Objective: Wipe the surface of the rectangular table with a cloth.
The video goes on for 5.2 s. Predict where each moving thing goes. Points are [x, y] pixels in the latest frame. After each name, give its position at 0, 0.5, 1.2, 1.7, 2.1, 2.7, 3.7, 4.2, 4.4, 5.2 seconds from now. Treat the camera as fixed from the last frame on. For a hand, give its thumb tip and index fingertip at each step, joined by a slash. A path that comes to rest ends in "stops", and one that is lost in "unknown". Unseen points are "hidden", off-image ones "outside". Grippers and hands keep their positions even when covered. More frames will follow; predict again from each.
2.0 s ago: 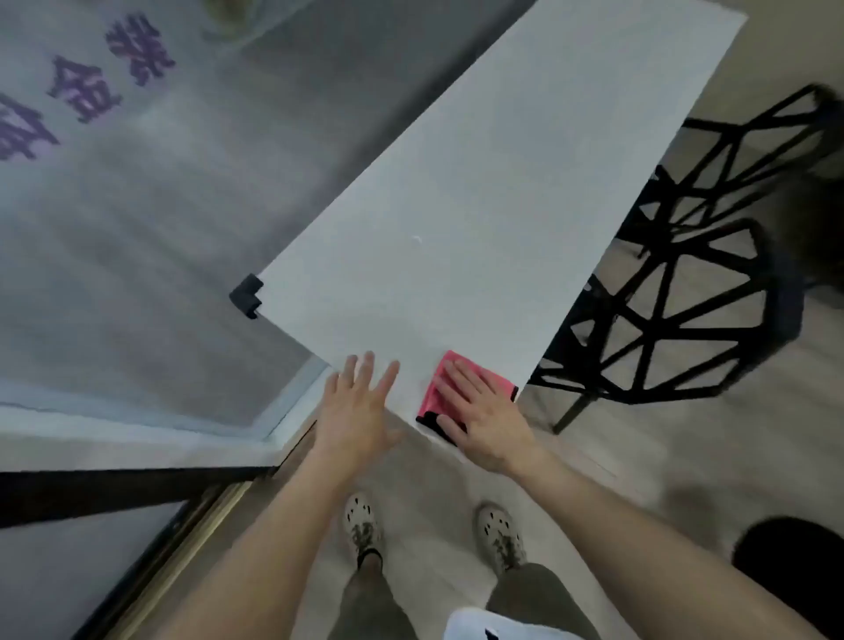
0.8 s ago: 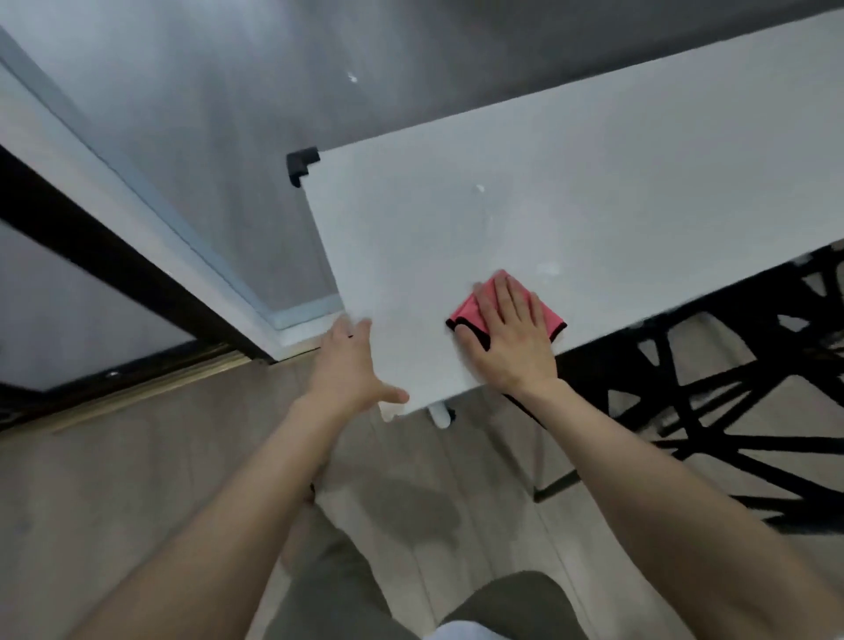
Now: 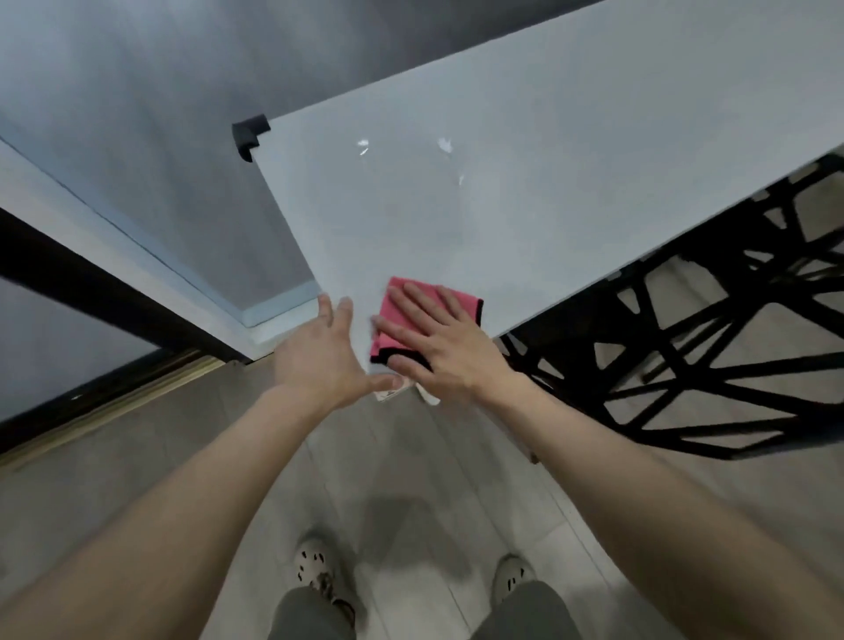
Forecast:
pink cloth with black trim: [425, 325] [397, 350] [382, 238] [400, 201] [387, 249] [375, 132] [334, 119] [316, 156] [305, 142] [298, 153]
left hand: [410, 378]/[347, 290] [302, 315]/[337, 276] [297, 259]/[324, 218] [281, 259]/[324, 216] [283, 256]/[324, 220] [297, 212]/[279, 135] [297, 209]/[242, 122] stops
right hand: [391, 361]/[375, 318] [359, 369]/[353, 324] [333, 241]/[360, 205] [359, 200]/[382, 167] [344, 259]/[357, 217] [343, 141]/[344, 110] [310, 131]/[302, 97] [299, 177]/[288, 137] [290, 159]/[280, 119] [286, 173]/[264, 137]

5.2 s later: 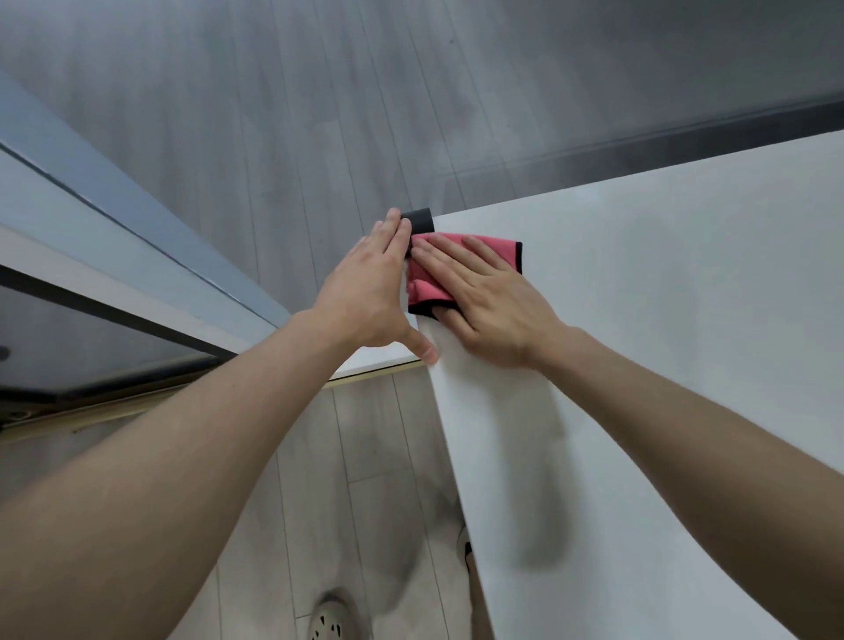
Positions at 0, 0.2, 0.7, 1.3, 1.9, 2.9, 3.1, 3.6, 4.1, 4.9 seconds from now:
pink cloth with black trim: [463, 276] [477, 282] [478, 315] [461, 321] [464, 360] [528, 489] [595, 637] [658, 636] [757, 564] [812, 478]
left hand: [447, 364]/[402, 212] [447, 366]/[401, 215] [359, 294]/[407, 213] [387, 254]/[409, 217] [398, 233]/[403, 224] [425, 298]/[430, 262] [472, 403]/[504, 335] [471, 401]/[503, 329] [490, 465]/[513, 343] [576, 602]/[545, 391]
right hand: [441, 300]/[424, 242] [452, 306]/[431, 250] [456, 343]/[429, 288] [422, 339]/[425, 280] [423, 370]/[455, 312] [502, 444]/[560, 433] [585, 573]/[659, 594] [628, 552]/[707, 568] [699, 518]/[754, 484] [756, 483]/[752, 417]

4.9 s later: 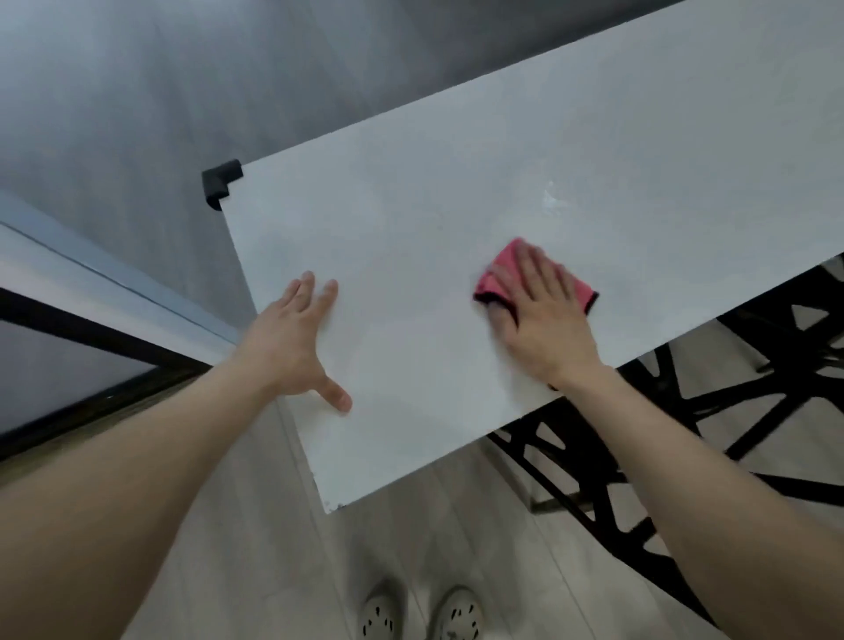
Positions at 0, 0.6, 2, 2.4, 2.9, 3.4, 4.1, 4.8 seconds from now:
pink cloth with black trim: [534, 289] [478, 231] [357, 144] [424, 123] [445, 111] [503, 104] [444, 260] [485, 289]
left hand: [364, 412]/[330, 269] [347, 341]/[321, 265] [338, 310]/[281, 194] [339, 311]/[281, 196] [337, 315]/[283, 196] [401, 294]/[360, 178] [410, 298]/[367, 175] [407, 302]/[373, 185]
right hand: [492, 300]/[496, 259] [435, 238]/[443, 199] [320, 160]/[321, 129] [382, 127]/[395, 99] [412, 121]/[418, 92] [463, 110]/[472, 83] [424, 287]/[403, 247] [443, 287]/[461, 249]

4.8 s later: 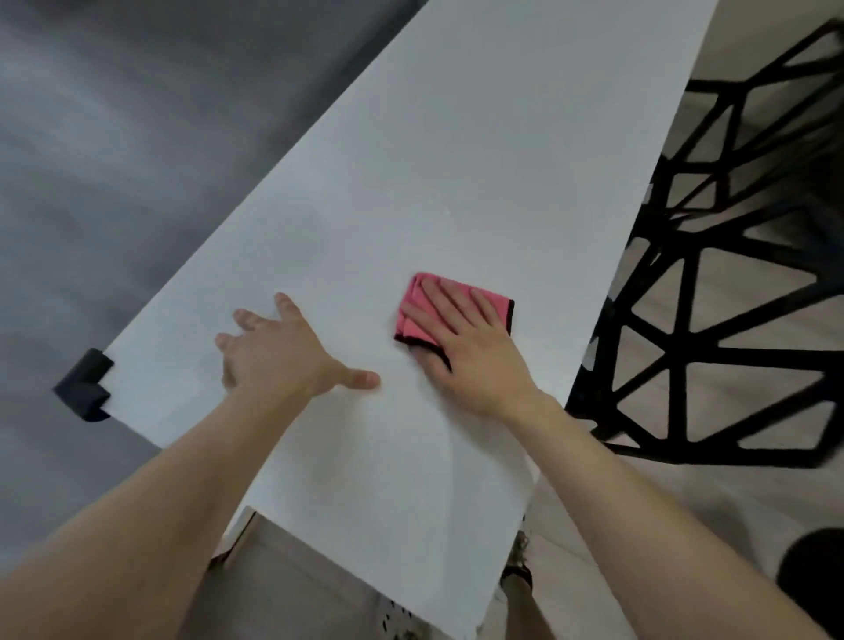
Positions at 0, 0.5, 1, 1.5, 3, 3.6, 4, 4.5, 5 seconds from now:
pink cloth with black trim: [454, 321] [566, 267] [587, 234] [549, 266] [477, 201] [400, 241] [379, 241] [370, 202] [344, 123]
left hand: [394, 379]/[277, 286] [429, 413]/[420, 281] [427, 413]/[421, 271] [488, 368]/[415, 258] [376, 310]/[334, 199] [378, 304]/[310, 195] [377, 305]/[305, 204] [370, 288]/[301, 192] [333, 274]/[247, 186]
right hand: [415, 343]/[407, 297] [526, 273]/[533, 235] [556, 246]/[551, 208] [505, 264]/[508, 217] [438, 205]/[450, 173] [381, 264]/[350, 240] [360, 267]/[332, 246] [361, 228]/[321, 206] [332, 151]/[300, 136]

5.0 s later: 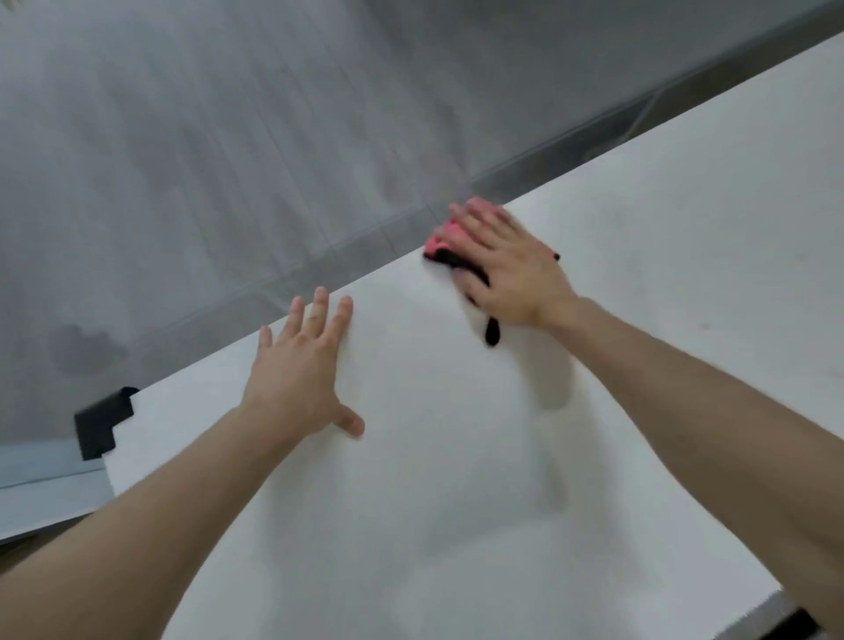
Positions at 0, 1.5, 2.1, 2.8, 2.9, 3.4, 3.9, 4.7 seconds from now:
pink cloth with black trim: [488, 248] [721, 454] [742, 506] outside [739, 451] [737, 403] [733, 433] outside
left hand: [374, 430]/[343, 282] [536, 561]/[509, 389] [692, 536]/[675, 373] [690, 534]/[678, 370] [687, 529]/[681, 367] [681, 521]/[668, 359] [637, 396]/[634, 346] [599, 332]/[577, 287]
right hand: [457, 273]/[432, 238] [672, 438]/[689, 387] [704, 523]/[695, 466] [817, 389]/[835, 344] [704, 472]/[691, 418] [708, 422]/[677, 376] [687, 426]/[705, 377] [836, 295]/[841, 263]

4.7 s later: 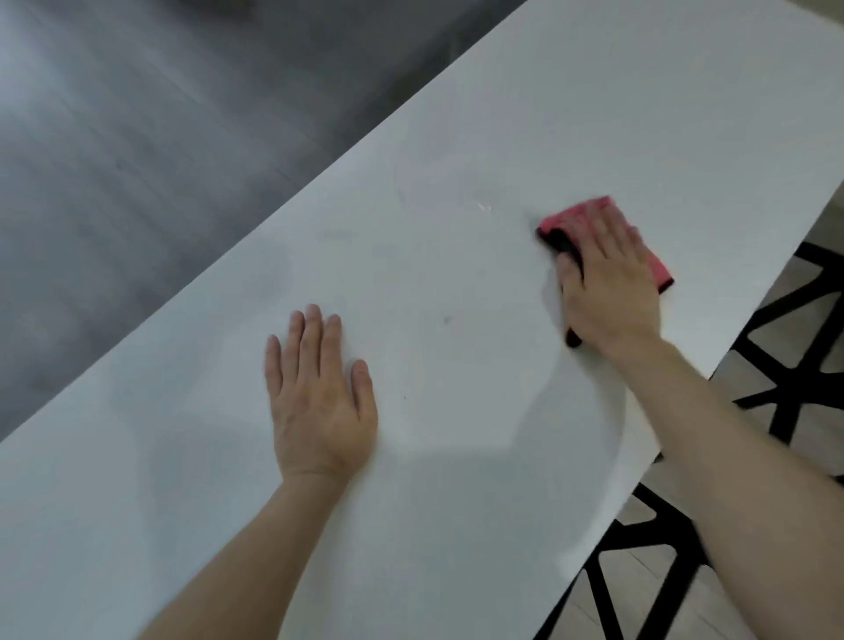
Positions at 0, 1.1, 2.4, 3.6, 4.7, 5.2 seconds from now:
pink cloth with black trim: [604, 252] [404, 318] [329, 240] [299, 252] [556, 441] [644, 373]
left hand: [349, 358]/[319, 318] [279, 341]/[270, 300] [292, 337]/[268, 299] [289, 335]/[274, 297] [413, 363]/[421, 336] [539, 373]/[512, 337]
right hand: [564, 247]/[565, 213] [370, 348]/[355, 308] [313, 262]/[282, 250] [284, 282]/[253, 265] [535, 468]/[499, 425] [627, 399]/[594, 358]

